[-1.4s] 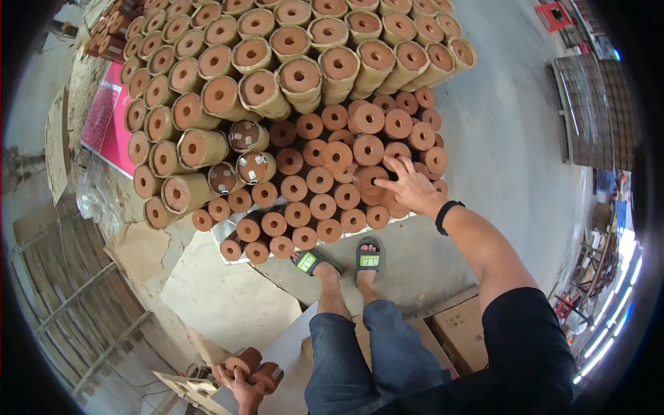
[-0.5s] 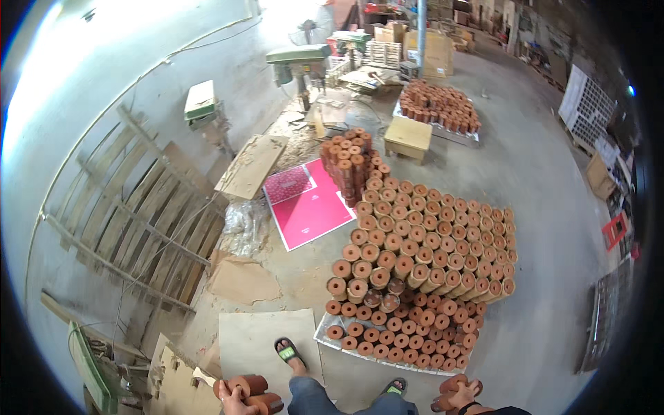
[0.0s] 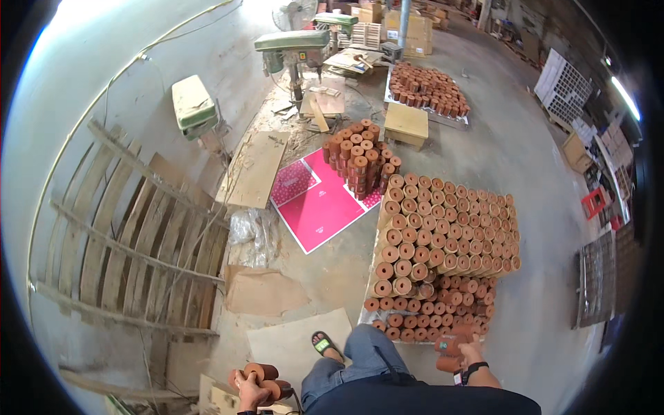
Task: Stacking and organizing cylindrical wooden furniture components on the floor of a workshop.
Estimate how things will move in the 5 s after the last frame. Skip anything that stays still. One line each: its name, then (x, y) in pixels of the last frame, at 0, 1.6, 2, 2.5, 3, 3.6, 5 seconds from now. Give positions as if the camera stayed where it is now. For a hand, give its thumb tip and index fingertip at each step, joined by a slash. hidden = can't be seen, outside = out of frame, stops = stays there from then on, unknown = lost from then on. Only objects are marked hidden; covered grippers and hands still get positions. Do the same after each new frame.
bunch of brown wooden cylinders: (259, 383) (254, 164) (272, 155) (315, 138) (362, 133) (363, 136) (369, 135)
bunch of brown wooden cylinders: (455, 348) (390, 155) stops
left hand: (270, 389)/(257, 376) (247, 165)/(248, 160) (263, 154)/(265, 151) (312, 141)/(318, 134) (361, 136)/(369, 129) (363, 139)/(371, 132) (303, 144)/(304, 145)
right hand: (460, 348)/(475, 337) (386, 161)/(394, 153) (382, 167)/(391, 159) (382, 165)/(389, 157) (373, 190)/(385, 190) (365, 211)/(375, 211) (359, 227)/(363, 237)

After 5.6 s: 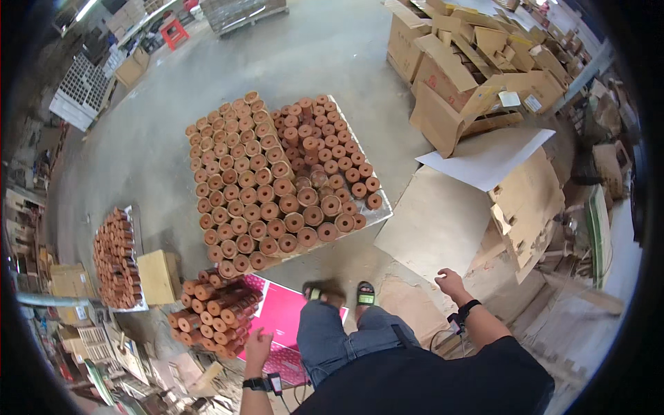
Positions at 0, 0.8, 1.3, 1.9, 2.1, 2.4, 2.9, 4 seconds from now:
brown wooden cylinder with sticker: (359, 221) (359, 221) (359, 221) (363, 219) (362, 222) (365, 222) (384, 197) (397, 178)
brown wooden cylinder: hidden (374, 202) (374, 202) (366, 209) (367, 211) (373, 210) (369, 216) (369, 216)
left hand: (272, 335)/(262, 330) (381, 246)/(369, 252) (370, 229)/(357, 238) (367, 229)/(365, 233) (366, 230)/(360, 237) (370, 233)/(361, 238) (394, 212)/(385, 215) (362, 213)/(358, 201)
right hand: (433, 279)/(436, 274) (434, 213)/(432, 210) (387, 192)/(390, 191) (371, 210)/(375, 209) (371, 212)/(378, 211) (372, 210)/(377, 212) (388, 200)/(389, 206) (411, 184)/(406, 181)

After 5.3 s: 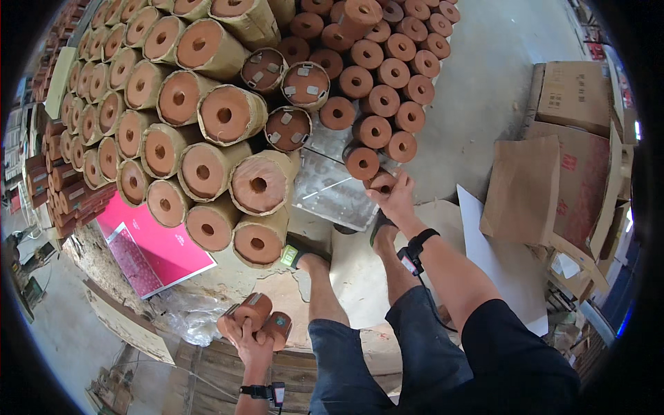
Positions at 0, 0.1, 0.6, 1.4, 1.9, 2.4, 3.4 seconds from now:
brown wooden cylinder with sticker: (382, 185) (391, 181) (392, 173) (393, 161) (413, 174) (550, 205) (603, 96)
bunch of brown wooden cylinders: (254, 322) (256, 325) (264, 332) (277, 364) (277, 367) hidden hidden
left hand: (267, 339)/(248, 320) (267, 344)/(249, 325) (274, 350)/(254, 332) (297, 371)/(273, 358) (296, 374)/(272, 363) (208, 370)/(222, 372) unknown
right hand: (370, 193)/(392, 169) (376, 187)/(396, 163) (383, 173)/(402, 143) (390, 154)/(394, 125) (413, 170)/(424, 141) (549, 215)/(561, 185) (607, 103)/(603, 92)

